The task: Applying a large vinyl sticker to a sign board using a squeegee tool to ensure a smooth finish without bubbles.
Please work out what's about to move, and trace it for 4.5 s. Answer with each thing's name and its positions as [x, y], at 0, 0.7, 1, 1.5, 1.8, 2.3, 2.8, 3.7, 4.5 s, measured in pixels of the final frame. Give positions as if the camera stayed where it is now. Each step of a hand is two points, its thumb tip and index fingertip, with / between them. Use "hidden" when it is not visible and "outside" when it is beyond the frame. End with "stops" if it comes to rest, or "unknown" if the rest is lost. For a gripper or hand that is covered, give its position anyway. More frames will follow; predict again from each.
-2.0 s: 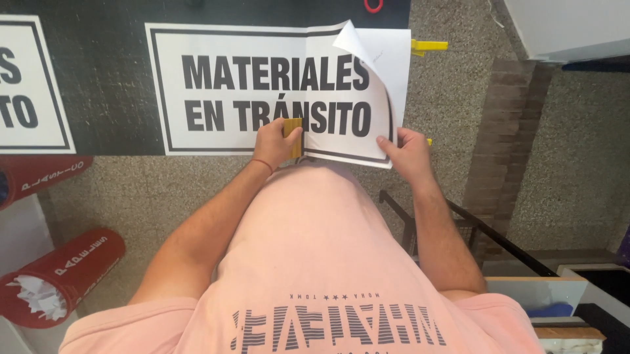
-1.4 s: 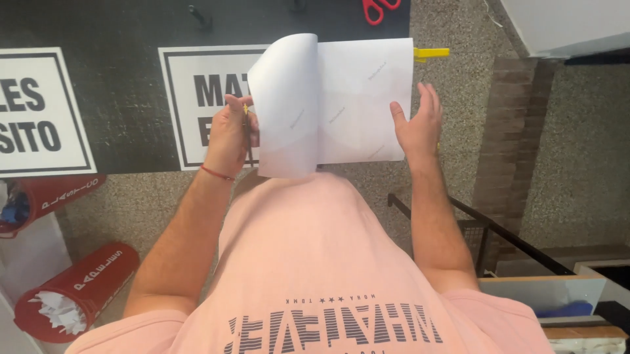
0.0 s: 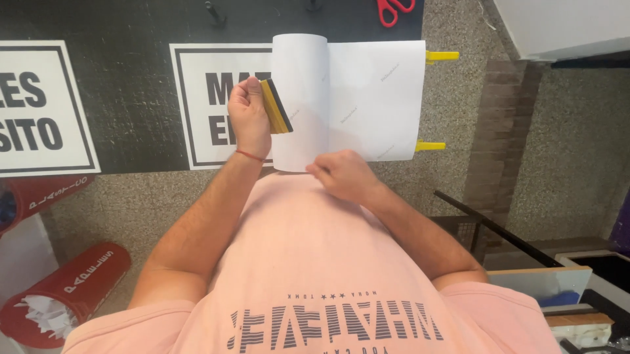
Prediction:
yellow squeegee: [276, 106] [396, 108] [381, 105] [385, 107] [390, 106] [284, 116] [291, 149] [378, 160] [360, 140]
white vinyl sticker with black lettering: [285, 104] [298, 115] [298, 115] [298, 115] [298, 115] [298, 115] [302, 114] [310, 110] [303, 100]
white backing paper: [374, 100] [374, 100] [374, 100] [374, 100] [374, 100] [374, 100] [403, 114] [424, 86] [452, 91]
left hand: [250, 76]/[261, 86] [386, 104]/[380, 105] [369, 106]/[360, 107] [373, 106]/[371, 105] [382, 110]/[372, 112] [286, 81]/[295, 98] [327, 129]/[319, 120] [386, 122]/[381, 111] [406, 122]/[399, 131]
right hand: [311, 167]/[319, 175] [406, 113]/[405, 107] [410, 116]/[407, 127] [415, 122]/[411, 134] [433, 130]/[399, 113] [423, 105]/[433, 101] [398, 117]/[402, 114] [400, 120]/[398, 95] [486, 107]/[487, 90]

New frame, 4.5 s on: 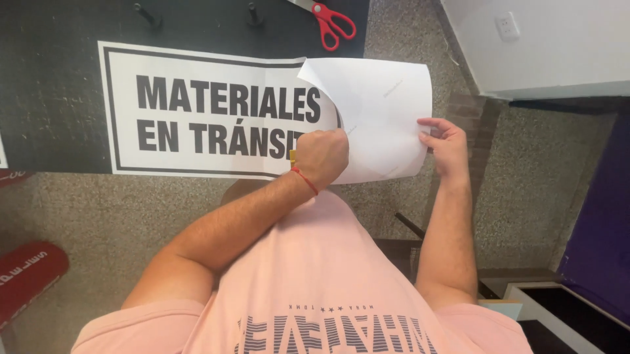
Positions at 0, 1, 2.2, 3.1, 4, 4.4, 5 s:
yellow squeegee: [293, 157] [324, 152] [220, 121] [271, 164] [253, 135] [268, 81] [229, 63]
white backing paper: [382, 118] [394, 111] stops
left hand: [339, 144]/[332, 152] [358, 140]/[360, 146] [224, 112]/[214, 112] [273, 168]/[272, 157] [256, 147]/[265, 136] [269, 93]/[280, 76] [235, 60]/[224, 60]
right hand: [419, 136]/[420, 120] [351, 121]/[352, 119] [350, 125]/[352, 125] stops

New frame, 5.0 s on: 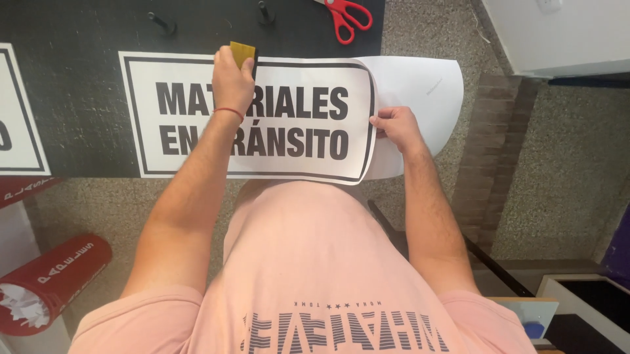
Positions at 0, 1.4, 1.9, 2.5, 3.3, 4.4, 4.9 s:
yellow squeegee: [243, 61] [272, 158] [314, 162] [299, 125] [293, 93] [311, 76] [310, 99]
left hand: [249, 58]/[238, 58] [276, 158]/[266, 159] [316, 161]/[304, 161] [305, 120]/[294, 127] [301, 87]/[286, 90] [318, 68]/[302, 76] [318, 93]/[302, 99]

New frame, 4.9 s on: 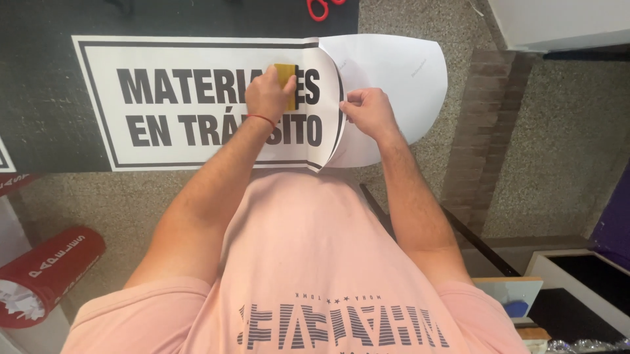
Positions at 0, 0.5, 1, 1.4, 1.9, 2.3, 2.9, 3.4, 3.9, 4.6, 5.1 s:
yellow squeegee: [286, 85] [267, 110] [293, 129] [274, 127] [296, 137] [281, 132] [277, 103] [291, 96] [278, 96] [288, 96] [290, 95]
white backing paper: [393, 86] [393, 86] [393, 86] [393, 86] [381, 95] stops
left hand: [294, 77]/[278, 85] [277, 102]/[259, 111] [300, 121]/[285, 131] [280, 119]/[267, 130] [304, 129]/[287, 137] [287, 124]/[274, 134] [283, 93]/[271, 105] [298, 87]/[285, 96] [285, 85]/[271, 96] [297, 86]/[282, 96] [298, 86]/[282, 96]
right hand: [343, 105]/[343, 99] [341, 107]/[341, 100] [335, 108]/[335, 100] [341, 106]/[340, 99] [327, 141]/[336, 151] [321, 142]/[336, 153] [329, 137]/[336, 143] [328, 124]/[333, 137] [328, 125]/[333, 132] [328, 125]/[332, 136] [328, 126]/[330, 137]

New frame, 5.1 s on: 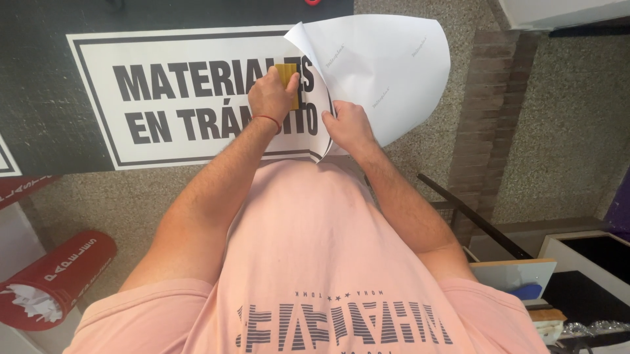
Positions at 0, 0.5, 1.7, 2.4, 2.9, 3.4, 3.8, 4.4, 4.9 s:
yellow squeegee: [287, 84] [286, 84] [280, 53] [214, 86] [256, 138] [229, 120] [260, 168] [191, 176] [208, 169]
white vinyl sticker with black lettering: [214, 99] [213, 100] [209, 101] [213, 103] [216, 100] [219, 96] [217, 115] [150, 116] [196, 123]
white backing paper: [382, 76] [383, 77] [379, 74] [380, 80] [380, 78] [357, 88] [289, 97] [237, 109] [258, 120]
yellow spring clamp: hidden hidden hidden hidden hidden hidden [368, 157] [351, 137] [376, 136]
left hand: [295, 74]/[280, 85] [293, 72]/[280, 86] [288, 42]/[273, 53] [216, 74]/[212, 79] [268, 136]/[251, 141] [227, 125]/[229, 110] [291, 126]/[267, 133] [188, 116]/[189, 110] [210, 111]/[216, 121]
right hand: [327, 113]/[330, 124] [327, 113]/[335, 126] [328, 105]/[345, 121] [326, 109]/[345, 125] [330, 128]/[334, 126] [413, 100]/[417, 96] [298, 184]/[272, 138] [363, 154]/[356, 132] [390, 145]/[391, 137]

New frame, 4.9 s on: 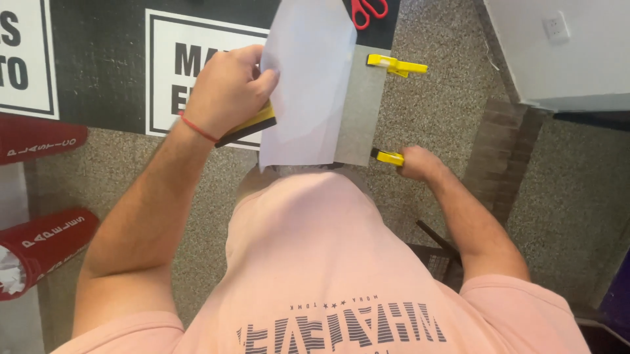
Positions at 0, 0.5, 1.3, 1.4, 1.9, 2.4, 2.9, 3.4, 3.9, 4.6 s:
yellow squeegee: [248, 125] [258, 117] [243, 109] [238, 106] [225, 130] [277, 162] [296, 156] [286, 138] [274, 141] [275, 155]
white vinyl sticker with black lettering: [251, 81] [204, 83] [192, 77] [192, 77] [204, 74] [237, 54] [248, 49] [221, 72] [197, 87] [196, 83]
white backing paper: [307, 87] [299, 104] [276, 95] [272, 95] [277, 82] [324, 98] [342, 92] [320, 74] [302, 86] [305, 77]
yellow spring clamp: [390, 157] [266, 175] [197, 141] [199, 144] [204, 147] stops
yellow spring clamp: [396, 66] [396, 66] [396, 66] [396, 66] [396, 66] [381, 74] [382, 79] [373, 188] [272, 160] [246, 174]
left hand: [268, 72]/[267, 84] [292, 78]/[285, 79] [272, 71]/[268, 72] [267, 69]/[264, 71] [259, 87]/[260, 95] [303, 112]/[298, 128] [321, 104]/[312, 122] [320, 93]/[313, 98] [303, 104]/[300, 102] [306, 113]/[308, 106]
right hand: [400, 169]/[403, 163] [279, 188]/[285, 189] [209, 156]/[227, 163] [210, 164]/[239, 164] [367, 170]/[390, 159] [386, 95]/[387, 77] [386, 94]/[389, 84] [371, 204]/[377, 199] [266, 173]/[274, 175] [305, 196]/[308, 191]

